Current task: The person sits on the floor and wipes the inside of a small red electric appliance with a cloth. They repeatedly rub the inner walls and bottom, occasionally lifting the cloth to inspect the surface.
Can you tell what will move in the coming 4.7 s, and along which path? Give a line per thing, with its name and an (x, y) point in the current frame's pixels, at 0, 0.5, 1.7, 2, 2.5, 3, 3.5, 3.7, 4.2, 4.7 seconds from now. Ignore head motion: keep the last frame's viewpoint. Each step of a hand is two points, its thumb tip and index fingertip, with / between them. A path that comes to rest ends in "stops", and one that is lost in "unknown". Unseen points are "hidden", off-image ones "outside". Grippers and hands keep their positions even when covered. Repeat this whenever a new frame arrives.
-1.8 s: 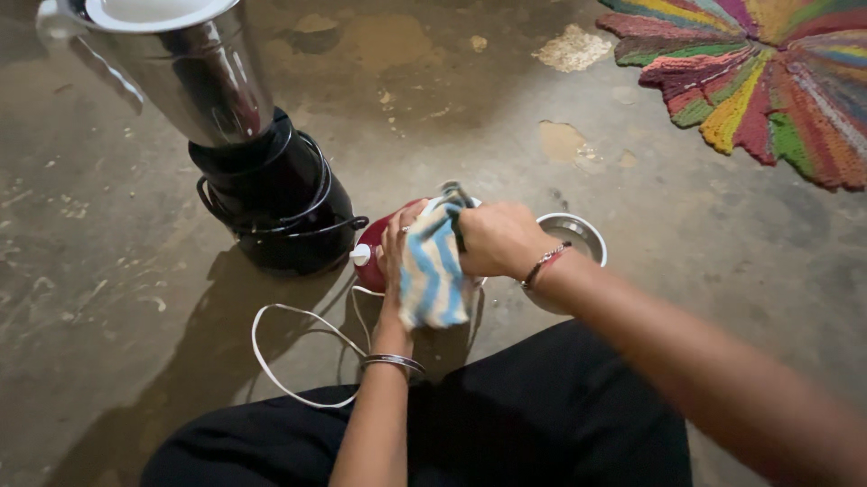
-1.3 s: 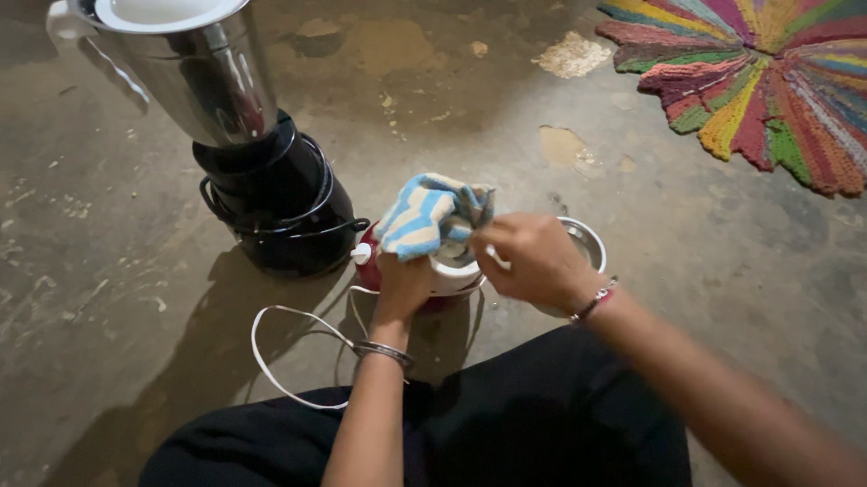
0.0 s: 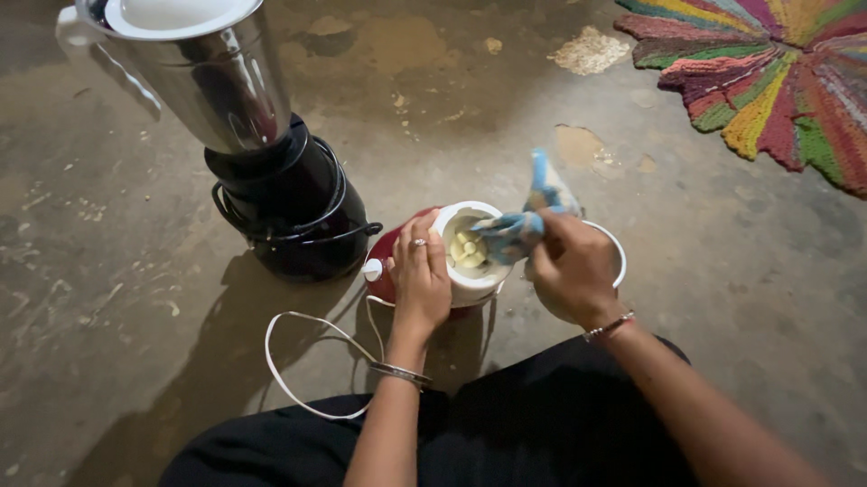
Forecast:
blue and white striped cloth: (526, 221) (557, 212) (577, 291) (555, 374) (548, 371) (563, 358) (569, 324) (565, 324) (559, 321) (606, 268)
left hand: (434, 238)/(435, 215) (432, 246)/(433, 221) (443, 268)/(445, 237) (444, 267)/(444, 234) (445, 266)/(448, 234) (441, 263)/(443, 232) (430, 261)/(437, 232) (430, 260)/(437, 231) (432, 256)/(439, 229) (431, 251)/(437, 226)
right hand: (538, 241)/(534, 219) (585, 216)/(588, 185) (597, 276)/(591, 241) (534, 336)/(498, 283) (516, 326)/(489, 293) (542, 289)/(508, 280) (568, 265)/(553, 261) (569, 262)/(559, 260) (575, 263)/(565, 260) (682, 242)/(641, 244)

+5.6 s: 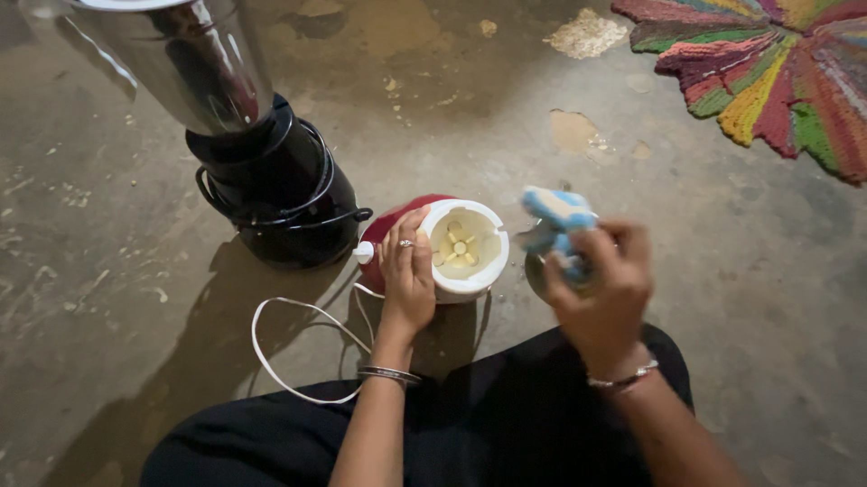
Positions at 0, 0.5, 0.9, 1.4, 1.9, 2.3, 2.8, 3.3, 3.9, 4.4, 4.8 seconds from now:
blue and white striped cloth: (559, 227) (487, 230) (495, 249) (482, 208) (491, 268) (593, 271) (550, 278) (497, 306) (485, 289) (474, 304) (476, 307)
left hand: (421, 239)/(425, 211) (426, 242)/(427, 213) (425, 244)/(429, 214) (430, 240)/(422, 209) (429, 245)/(424, 214) (434, 245)/(426, 212) (452, 255)/(464, 208) (454, 287)/(475, 257) (447, 282)/(446, 262) (454, 285)/(438, 270) (445, 283)/(441, 267)
right hand: (553, 252)/(573, 237) (484, 251)/(486, 220) (523, 282)/(491, 246) (491, 272)/(479, 209) (493, 276)/(488, 229) (646, 240)/(613, 220) (587, 275)/(581, 250) (530, 300)/(517, 278) (511, 304)/(500, 275) (502, 320)/(472, 287) (515, 309)/(480, 300)

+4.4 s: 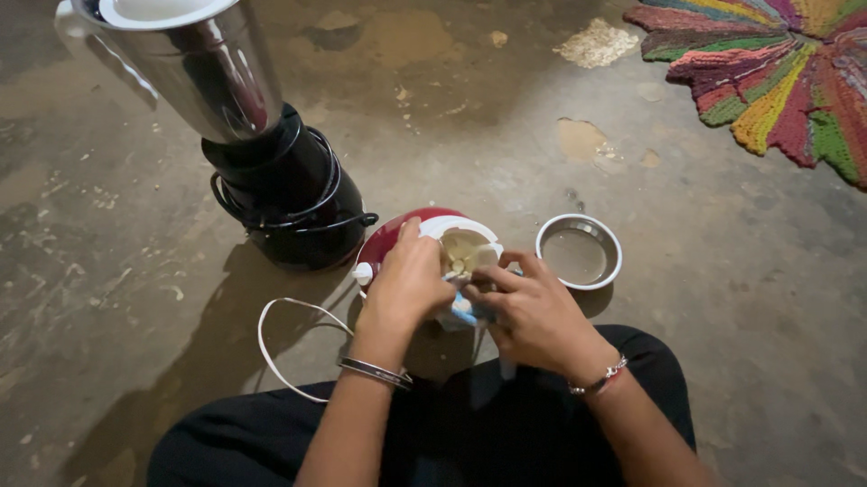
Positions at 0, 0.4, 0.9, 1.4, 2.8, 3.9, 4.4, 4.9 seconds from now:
blue and white striped cloth: (467, 308) (469, 311) (467, 307) (475, 293) (463, 296) (457, 308) (454, 322) (463, 301)
left hand: (449, 289)/(434, 274) (440, 287)/(436, 271) (448, 276)/(431, 257) (448, 259)/(432, 249) (438, 249)/(435, 237) (442, 272)/(450, 250) (435, 279)/(438, 264) (436, 261)/(433, 258)
right hand: (493, 325)/(465, 291) (507, 314)/(472, 304) (488, 318)/(463, 291) (481, 312)/(464, 284) (487, 316)/(467, 281) (474, 304)/(475, 295) (468, 322)/(468, 299) (456, 324)/(467, 295)

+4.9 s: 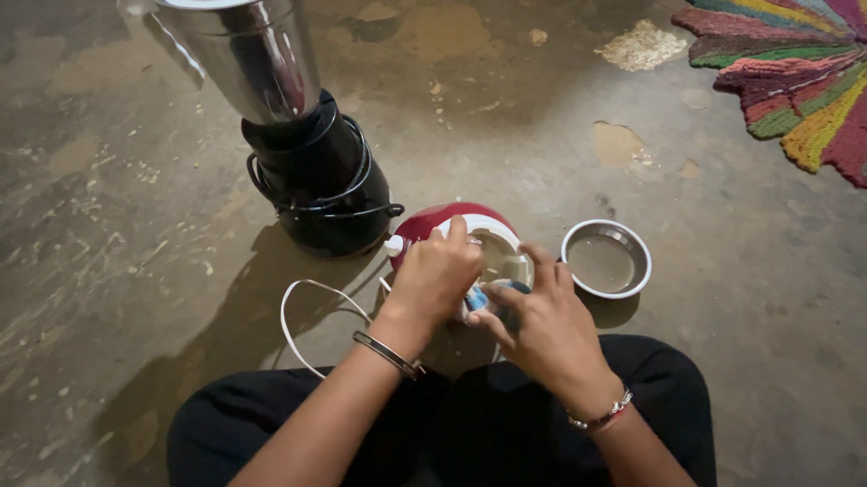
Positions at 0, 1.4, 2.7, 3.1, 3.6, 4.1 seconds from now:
blue and white striped cloth: (485, 298) (496, 289) (463, 281) (470, 261) (476, 262) (462, 312)
red and white mixer base: (465, 258) (462, 257) (450, 246) (456, 244) (464, 239) (470, 241)
left hand: (460, 255)/(457, 252) (473, 281)/(462, 231) (489, 289)/(467, 272) (499, 281)/(471, 260) (501, 274)/(451, 235) (482, 282)/(452, 240)
right hand: (476, 320)/(490, 292) (475, 283)/(521, 234) (469, 237)/(471, 225) (506, 247)/(494, 235) (499, 246)/(502, 233) (493, 243)/(499, 240)

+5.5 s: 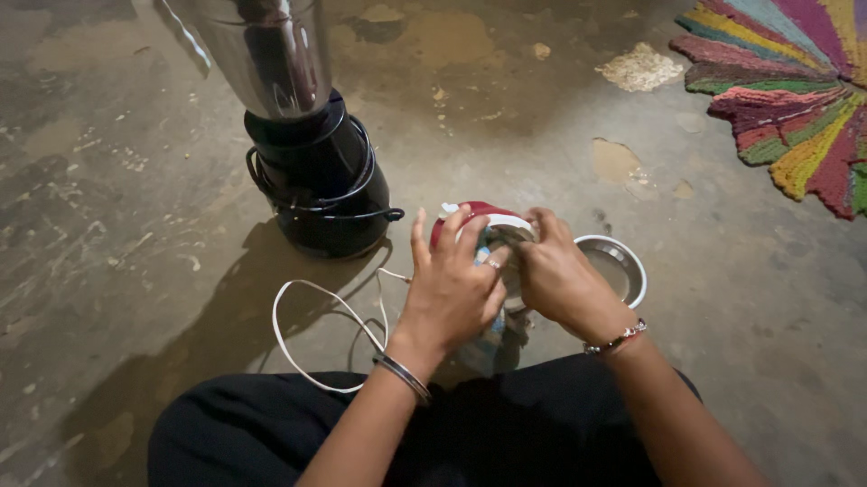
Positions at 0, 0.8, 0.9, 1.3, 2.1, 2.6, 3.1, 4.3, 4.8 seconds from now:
blue and white striped cloth: (490, 314) (485, 327) (493, 309) (492, 332) (491, 288) (541, 199) (514, 203) (515, 181) (539, 168)
red and white mixer base: (494, 254) (498, 253) (497, 252) (498, 251) (514, 247) (525, 249) (518, 244) (508, 241) (528, 238)
left hand: (501, 285)/(499, 252) (495, 258)/(494, 234) (501, 255)/(503, 218) (494, 250)/(498, 216) (492, 231)/(500, 187) (524, 192)/(521, 183) (514, 224)/(514, 157) (489, 184)/(511, 151) (520, 208)/(523, 205)
right hand: (529, 264)/(509, 245) (530, 269)/(531, 271) (535, 268)/(532, 267) (534, 274)/(532, 274) (541, 249)/(543, 245) (545, 222)/(560, 198) (543, 230)/(541, 220) (520, 204)/(525, 197) (546, 180)/(553, 169)

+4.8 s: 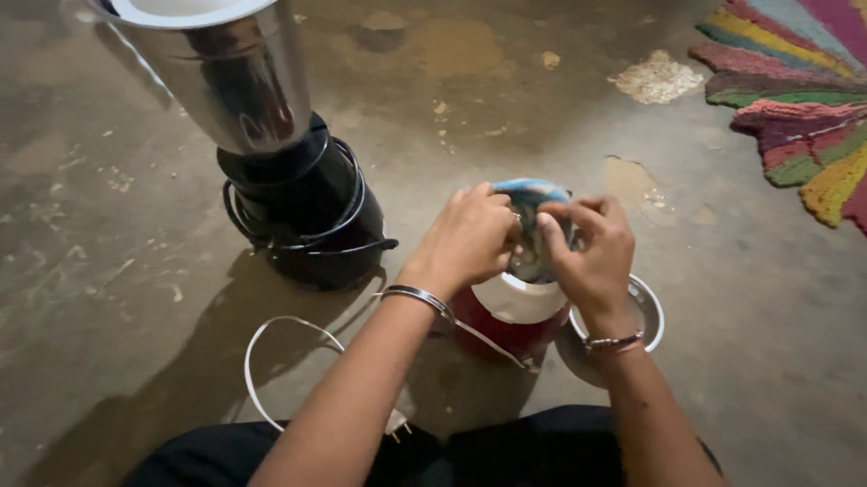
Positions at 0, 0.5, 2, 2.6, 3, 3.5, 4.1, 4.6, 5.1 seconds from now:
blue and white striped cloth: (531, 203) (541, 224) (565, 255) (554, 264) (555, 260) (657, 236) (687, 240) (664, 235) (544, 265)
red and white mixer base: (515, 291) (517, 293) (518, 289) (518, 289) (518, 289) (518, 289) (523, 290) (510, 291) (474, 284)
left hand: (510, 246)/(513, 243) (495, 246)/(502, 231) (532, 210)/(531, 208) (549, 207)/(545, 200) (534, 181)/(524, 181) (534, 187)/(524, 187) (555, 208)/(545, 198) (506, 247)/(517, 246) (479, 245)/(483, 240)
right hand: (539, 217)/(547, 204) (534, 221)/(562, 169) (560, 257)/(575, 244) (556, 275)/(564, 238) (571, 236)/(577, 228) (728, 213)/(715, 215) (757, 221)/(730, 209) (735, 211)/(709, 197) (593, 236)/(595, 233)

